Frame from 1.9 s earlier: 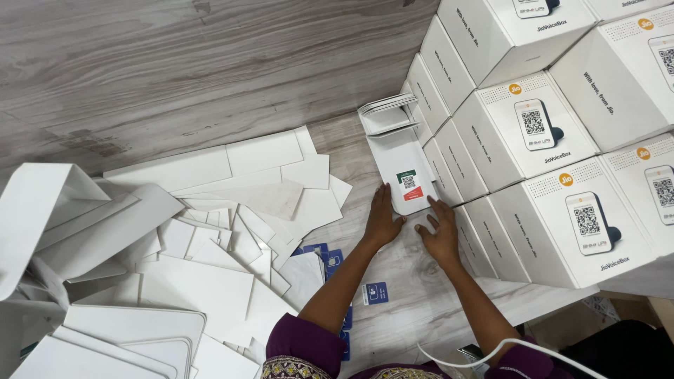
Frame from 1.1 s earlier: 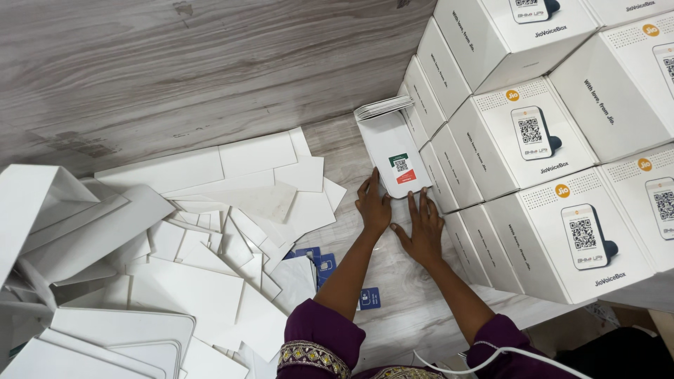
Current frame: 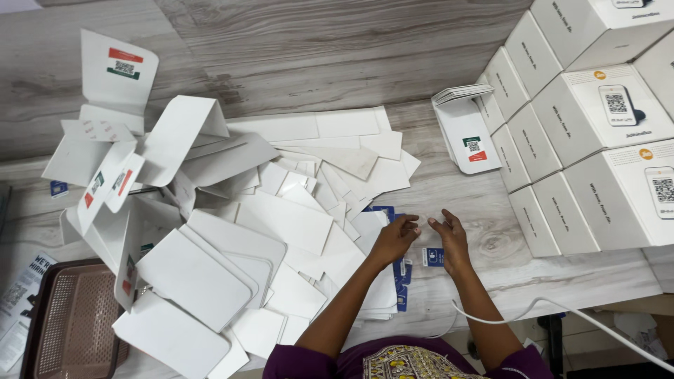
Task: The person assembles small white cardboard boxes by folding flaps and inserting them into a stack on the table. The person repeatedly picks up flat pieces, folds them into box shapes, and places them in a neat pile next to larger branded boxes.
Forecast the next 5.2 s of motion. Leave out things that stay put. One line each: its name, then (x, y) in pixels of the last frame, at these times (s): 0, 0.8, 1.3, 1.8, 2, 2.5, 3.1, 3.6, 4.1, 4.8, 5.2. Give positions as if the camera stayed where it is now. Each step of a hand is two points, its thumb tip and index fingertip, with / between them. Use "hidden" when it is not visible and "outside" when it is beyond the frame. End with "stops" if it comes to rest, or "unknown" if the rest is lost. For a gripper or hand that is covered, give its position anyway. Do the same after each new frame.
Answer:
white folded QR stand: (176, 137) (176, 137) (177, 117) (233, 113) (287, 187) (305, 216) (315, 217) (336, 204) (319, 211) (331, 219) (354, 205)
white folded QR stand: (103, 179) (103, 179) (103, 179) (103, 179) (103, 179) (97, 155) (112, 140) (244, 233) (293, 265) (315, 274) (328, 241)
left hand: (418, 230)/(414, 218) (234, 201)/(231, 187) (194, 157)/(167, 123) (217, 179)/(213, 156) (258, 207)/(261, 196) (107, 146)/(82, 157) (98, 155)/(79, 144) (129, 240)/(156, 231) (259, 210)/(262, 219) (286, 185)/(286, 189) (261, 207)/(252, 190)
right hand: (430, 220)/(443, 210) (324, 243)/(327, 224) (320, 227)/(323, 211) (300, 213)/(300, 199) (299, 206)/(300, 196) (317, 221)/(321, 211) (327, 223)/(331, 213) (343, 221)/(346, 210) (338, 241)/(344, 229) (341, 267)/(332, 240) (341, 248)/(346, 217)

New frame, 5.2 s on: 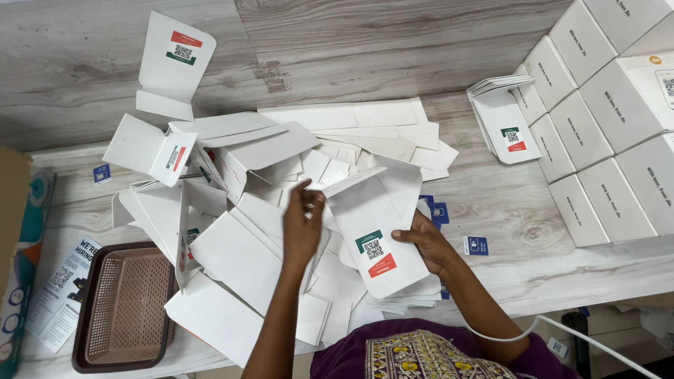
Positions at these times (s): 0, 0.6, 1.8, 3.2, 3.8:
white folded QR stand: (403, 195) (377, 242) hidden hidden hidden
white folded QR stand: (372, 232) (377, 207) (408, 194) (509, 130) (507, 126)
left hand: (322, 193)/(311, 177) (364, 211)/(346, 183) (403, 219)/(390, 200) (507, 180)/(480, 142) (507, 168)/(468, 128)
right hand: (394, 236)/(393, 208) (393, 242)/(398, 217) (432, 224)/(426, 212) (508, 188)/(531, 170) (507, 185)/(535, 164)

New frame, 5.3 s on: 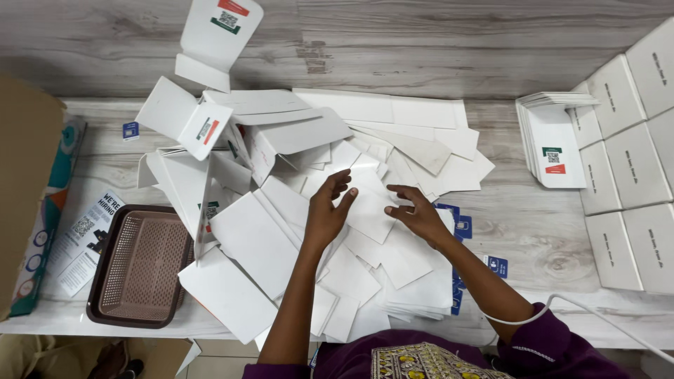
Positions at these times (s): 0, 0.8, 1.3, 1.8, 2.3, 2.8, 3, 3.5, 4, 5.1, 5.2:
white folded QR stand: (197, 124) (182, 120) (362, 218) (360, 228) (364, 229) (363, 226) (364, 222) (375, 236) hidden hidden hidden
white folded QR stand: (218, 35) (218, 35) (218, 35) (218, 35) (217, 42) (215, 114) (267, 191) (365, 231) (364, 224) stops
left hand: (357, 190)/(349, 171) (193, 157)/(189, 129) (359, 259)/(374, 234) (247, 166)/(244, 144) (224, 94)/(205, 86) (139, 75)/(145, 65) (222, 140)/(237, 138) (360, 211)/(368, 186) (278, 237)/(218, 231) (235, 223)/(232, 224) (236, 222)/(234, 223)
right hand: (386, 210)/(389, 189) (361, 220)/(363, 206) (376, 213)/(369, 208) (372, 228)/(368, 223) (376, 231)/(371, 228) (376, 225)/(370, 222) (381, 222)/(375, 218) (386, 222)/(376, 219) (376, 239)/(375, 225) stops

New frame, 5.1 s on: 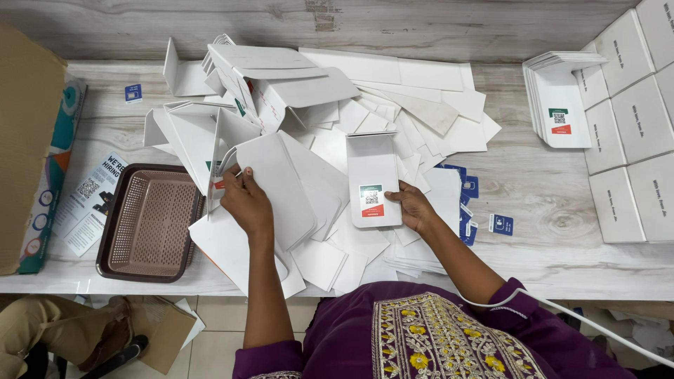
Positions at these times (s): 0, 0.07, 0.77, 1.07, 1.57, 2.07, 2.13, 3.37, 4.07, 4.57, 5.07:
white folded QR stand: (374, 181) (374, 180) (374, 174) (373, 171) (380, 143) (391, 196) (390, 206) hidden hidden hidden hidden
white folded QR stand: (274, 189) (276, 189) (264, 174) (304, 166) (375, 199) (395, 151) (395, 170) (561, 133) (559, 118) (568, 111) (568, 111)
left hand: (247, 170)/(245, 171) (249, 170)/(246, 171) (231, 175)/(229, 179) (288, 164)/(282, 162) (397, 187)/(395, 169) (379, 172)/(365, 146) (380, 172)/(368, 150) (530, 162)/(520, 146) (524, 162)/(529, 124) (488, 174)/(490, 157) (347, 204)/(347, 189)
right hand: (386, 194)/(384, 183) (386, 194)/(384, 183) (386, 189)/(384, 177) (386, 182)/(383, 173) (414, 171)/(392, 178) (404, 181)/(405, 168) (408, 182)/(409, 165) (547, 169)/(581, 150) (544, 168)/(547, 139) (489, 176)/(493, 152) (374, 204)/(372, 185)

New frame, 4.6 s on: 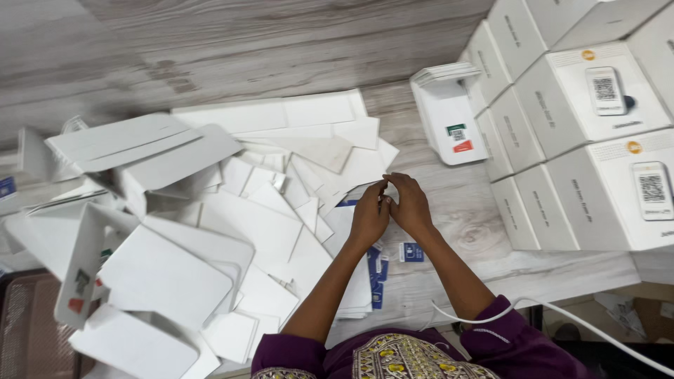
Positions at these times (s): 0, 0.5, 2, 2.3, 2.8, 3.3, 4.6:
white folded QR stand: (163, 276) (163, 276) (275, 198) (278, 194) (255, 228) (218, 240) (214, 243)
white folded QR stand: hidden hidden hidden hidden (264, 182) (267, 195) (245, 209)
white folded QR stand: (132, 345) (132, 345) (214, 228) (199, 225) stops
nested white folded QR stands: (216, 249) (216, 249) (183, 336) outside stops
left hand: (386, 198)/(385, 180) (221, 287)/(218, 270) (223, 251)/(181, 247) (238, 254)/(220, 239) (255, 256)/(231, 226) (203, 257)/(190, 239) (206, 263)/(175, 249)
right hand: (390, 199)/(386, 175) (264, 269)/(256, 248) (288, 214)/(311, 187) (304, 191)/(315, 185) (278, 217)/(289, 196) (281, 207)/(312, 189) (269, 220)/(264, 196)

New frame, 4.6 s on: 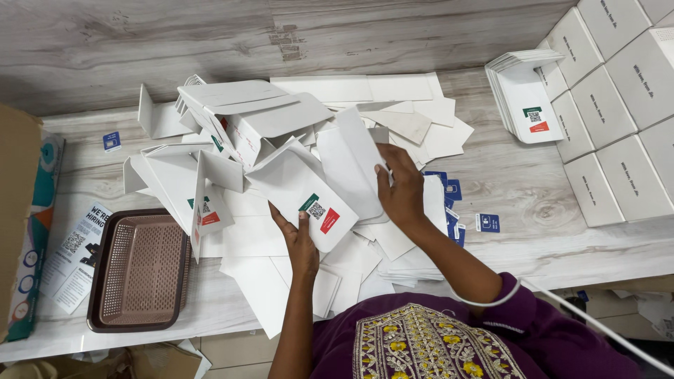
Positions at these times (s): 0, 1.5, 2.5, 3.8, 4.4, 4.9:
white folded QR stand: (356, 158) (318, 209) (299, 208) hidden hidden hidden
white folded QR stand: hidden (354, 159) (356, 150) (421, 219) (460, 157) (469, 119)
left hand: (303, 212)/(272, 199) (313, 217)/(301, 207) (294, 220)/(279, 209) (391, 232)/(387, 217) (451, 178)/(445, 169) (465, 153)/(450, 124)
right hand: (377, 170)/(377, 146) (359, 187)/(390, 153) (373, 160)/(376, 141) (404, 232)/(408, 215) (464, 206)/(473, 166) (477, 164)/(480, 134)

